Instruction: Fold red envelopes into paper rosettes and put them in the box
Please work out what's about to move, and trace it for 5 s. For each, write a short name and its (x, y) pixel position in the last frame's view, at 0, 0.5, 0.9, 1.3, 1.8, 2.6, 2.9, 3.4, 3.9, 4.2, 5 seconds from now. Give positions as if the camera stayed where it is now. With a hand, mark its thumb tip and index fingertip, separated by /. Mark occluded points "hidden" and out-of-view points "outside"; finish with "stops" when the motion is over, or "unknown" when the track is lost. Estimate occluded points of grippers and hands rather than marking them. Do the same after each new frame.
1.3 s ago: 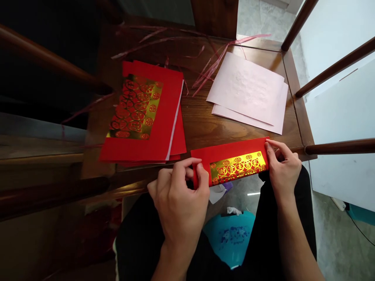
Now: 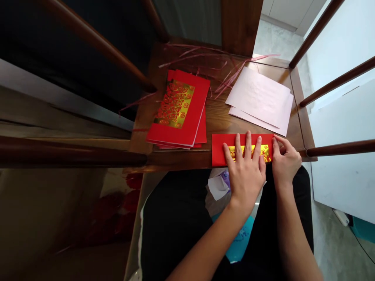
red envelope with gold foil: (241, 150) (247, 145) (247, 145) (246, 148) (245, 148) (253, 128) (250, 132) (242, 147) (240, 148) (251, 143) (237, 136)
left hand: (262, 157)/(261, 137) (250, 153)/(253, 132) (247, 153)/(250, 134) (250, 158)/(248, 135) (226, 173)/(231, 149) (232, 118)/(236, 117) (249, 115)/(249, 120) (252, 126)/(246, 132) (249, 129)/(242, 136) (234, 121)/(232, 128) (223, 128)/(228, 130)
right hand: (276, 140)/(274, 137) (256, 163)/(261, 138) (256, 177)/(263, 155) (265, 174)/(274, 155) (272, 174)/(270, 158) (278, 104)/(279, 110) (269, 102)/(269, 105) (259, 119)/(256, 125) (248, 131)/(243, 135) (255, 129)/(252, 134) (285, 106)/(275, 119)

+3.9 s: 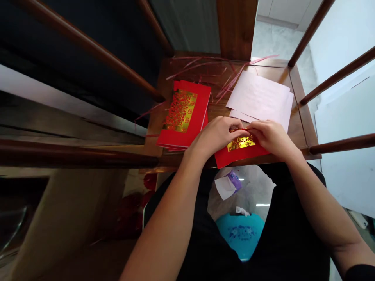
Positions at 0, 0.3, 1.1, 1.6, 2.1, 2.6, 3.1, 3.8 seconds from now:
red envelope with gold foil: (241, 148) (251, 143) (238, 137) (246, 113) (249, 107) (248, 103) (244, 117) (245, 120)
left hand: (249, 130)/(243, 137) (233, 123)/(233, 130) (225, 130)/(229, 132) (238, 126)/(235, 119) (250, 120)/(249, 112) (255, 121)/(249, 105) (255, 114)/(250, 109) (256, 115)/(250, 107)
right hand: (248, 131)/(244, 136) (254, 129)/(253, 135) (282, 105)/(274, 118) (257, 117)/(247, 117) (252, 119)/(246, 102) (250, 124)/(251, 104) (250, 128)/(241, 109) (251, 127)/(245, 107)

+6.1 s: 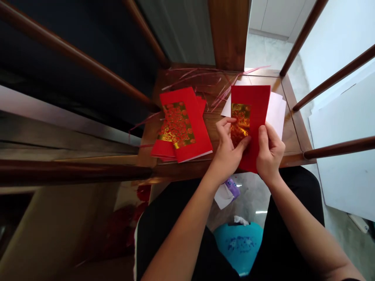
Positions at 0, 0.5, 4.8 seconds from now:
red envelope with gold foil: (250, 125) (258, 132) (252, 133)
left hand: (252, 135)/(238, 124) (270, 154)/(252, 136) (266, 170)/(253, 149)
right hand: (261, 126)/(251, 124) (281, 120)/(250, 121) unknown

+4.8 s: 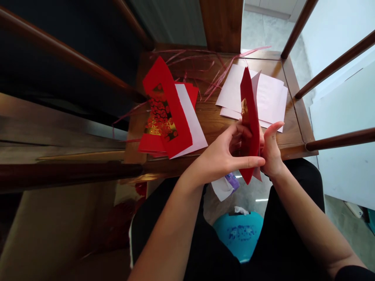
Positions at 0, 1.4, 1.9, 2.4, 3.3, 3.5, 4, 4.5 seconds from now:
red envelope with gold foil: (251, 123) (249, 124) (245, 129) (240, 132) (227, 122) (223, 115) (225, 99) (234, 108)
red envelope with gold foil: hidden (214, 120) (189, 118) (173, 117) (175, 114) stops
left hand: (267, 164)/(253, 141) (226, 115)/(218, 108) unknown

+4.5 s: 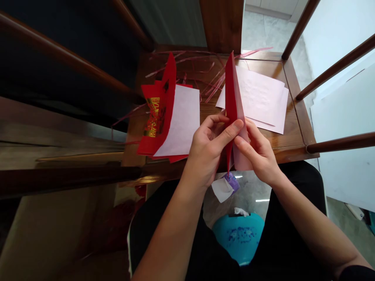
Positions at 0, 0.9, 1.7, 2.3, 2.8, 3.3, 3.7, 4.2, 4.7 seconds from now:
red envelope with gold foil: (234, 111) (237, 111) (239, 112) (238, 115) (241, 115) (245, 116) (256, 107) (264, 140) (252, 125)
red envelope with gold foil: hidden hidden hidden hidden hidden hidden (223, 94) (228, 93) (234, 91)
left hand: (248, 120)/(232, 122) (241, 121)/(233, 117) (238, 123)/(233, 121) (244, 127)/(237, 122) (244, 134)/(239, 125) (248, 137)/(240, 127) (231, 129)/(228, 124) unknown
right hand: (234, 141)/(227, 116) (233, 139)/(233, 114) (233, 139)/(232, 114) (229, 146)/(233, 113) (228, 156)/(235, 109) (236, 147)/(236, 111) (247, 132)/(249, 121) (255, 116)/(242, 122) (244, 128)/(246, 123)

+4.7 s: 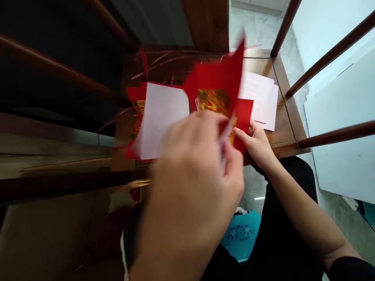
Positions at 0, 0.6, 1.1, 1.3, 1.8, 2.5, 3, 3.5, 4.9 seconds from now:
red envelope with gold foil: (242, 123) (239, 155) (236, 127) (233, 120) (197, 101) hidden hidden hidden hidden
stack of red envelopes with gold foil: (137, 129) (137, 129) (137, 129) (137, 129) (149, 116) (172, 93) (231, 131) (227, 130) (236, 128)
red envelope with gold foil: (217, 90) (235, 115) (231, 119) (230, 112) hidden hidden hidden hidden hidden
left hand: (254, 143)/(246, 135) (235, 123)/(221, 117) (230, 119)/(221, 121) (220, 120)/(213, 117) (172, 131)/(144, 107) (197, 124)/(185, 108) (260, 162)/(225, 106) (249, 157)/(219, 106) (232, 130)/(232, 128)
right hand: (233, 127)/(236, 122) (243, 119)/(237, 112) (259, 109)/(235, 113) (248, 118)/(230, 113) (198, 99)/(203, 98) (201, 116)/(217, 103) (237, 145)/(254, 118) (223, 144)/(243, 122) unknown

